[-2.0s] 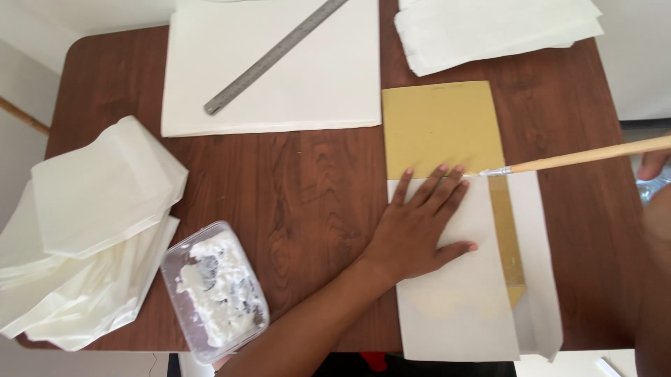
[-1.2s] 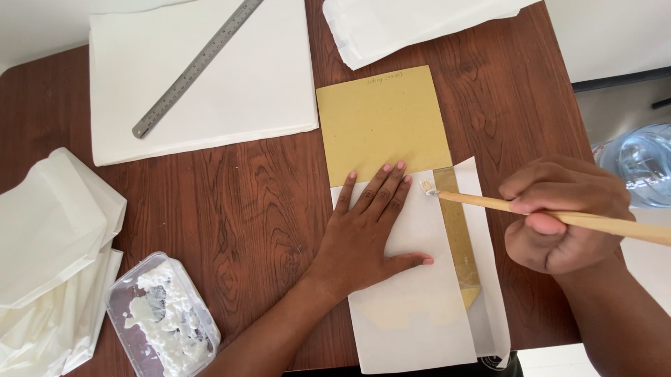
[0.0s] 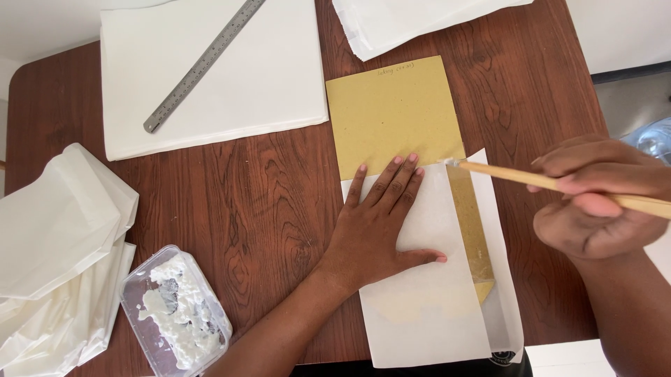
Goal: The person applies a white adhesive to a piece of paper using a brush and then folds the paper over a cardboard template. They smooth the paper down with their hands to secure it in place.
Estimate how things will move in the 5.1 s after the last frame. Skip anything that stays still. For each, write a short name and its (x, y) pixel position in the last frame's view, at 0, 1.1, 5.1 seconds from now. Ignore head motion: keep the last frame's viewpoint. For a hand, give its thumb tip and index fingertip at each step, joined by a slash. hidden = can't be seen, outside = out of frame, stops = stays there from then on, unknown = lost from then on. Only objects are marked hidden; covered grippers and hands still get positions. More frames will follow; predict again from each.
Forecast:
wooden-handled glue brush: (561, 184) hidden (584, 146)
left hand: (446, 258)/(420, 169) (435, 266)/(404, 174) (441, 271)/(415, 178)
right hand: (589, 197)/(568, 179) (498, 166)/(492, 171) (624, 154)/(634, 148)

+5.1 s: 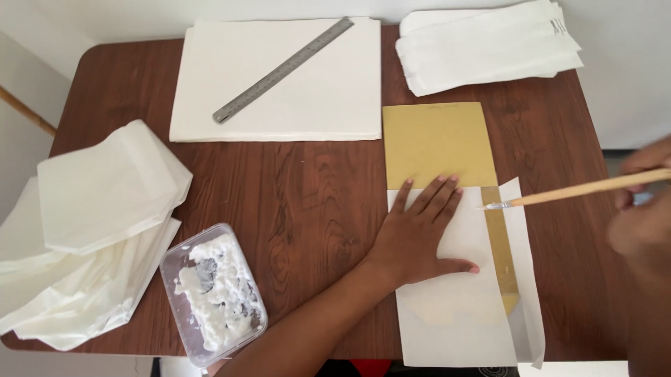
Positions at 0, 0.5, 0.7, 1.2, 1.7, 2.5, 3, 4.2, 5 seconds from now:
wooden-handled glue brush: (592, 187) (622, 223) (621, 208) (637, 153) (621, 203) (615, 203) (619, 205) (619, 206) (597, 205)
left hand: (479, 271)/(459, 188) (491, 268)/(471, 186) (492, 267)/(472, 186) (491, 268)/(473, 186) (492, 267)/(472, 185) (492, 269)/(472, 185) (493, 273)/(473, 185) (493, 276)/(472, 185) (492, 283)/(472, 184)
right hand: (626, 198)/(635, 193) (602, 218)/(585, 228) (600, 204)/(578, 222) (623, 153)/(603, 163) (653, 205)/(630, 196) (615, 196)/(588, 197) (603, 201)/(581, 203) (640, 208)/(609, 200) (589, 213)/(562, 225)

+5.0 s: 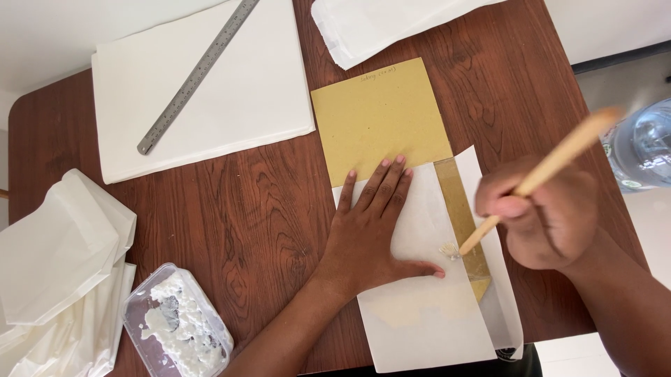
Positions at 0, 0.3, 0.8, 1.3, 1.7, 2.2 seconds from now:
wooden-handled glue brush: (526, 186) (544, 192) (559, 119) (547, 173) (548, 188) (529, 132)
right hand: (510, 204)/(496, 212) (559, 195)/(530, 185) (536, 134)/(517, 151) (569, 175)/(558, 160) (528, 188)/(508, 195) (507, 145)/(494, 161)

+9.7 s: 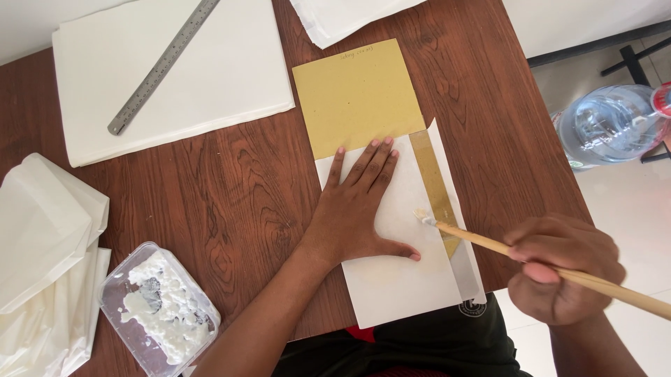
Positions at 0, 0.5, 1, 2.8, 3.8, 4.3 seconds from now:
wooden-handled glue brush: (545, 265) (534, 179) (537, 294) (318, 284) (313, 299) (342, 289)
left hand: (421, 261)/(394, 149) (421, 260)/(395, 149) (422, 260)/(395, 149) (436, 261)/(403, 162) unknown
right hand: (538, 271)/(525, 252) (512, 188)/(500, 203) (538, 304)/(519, 287) (389, 323)/(361, 304) (367, 302)/(344, 309) (413, 270)/(390, 302)

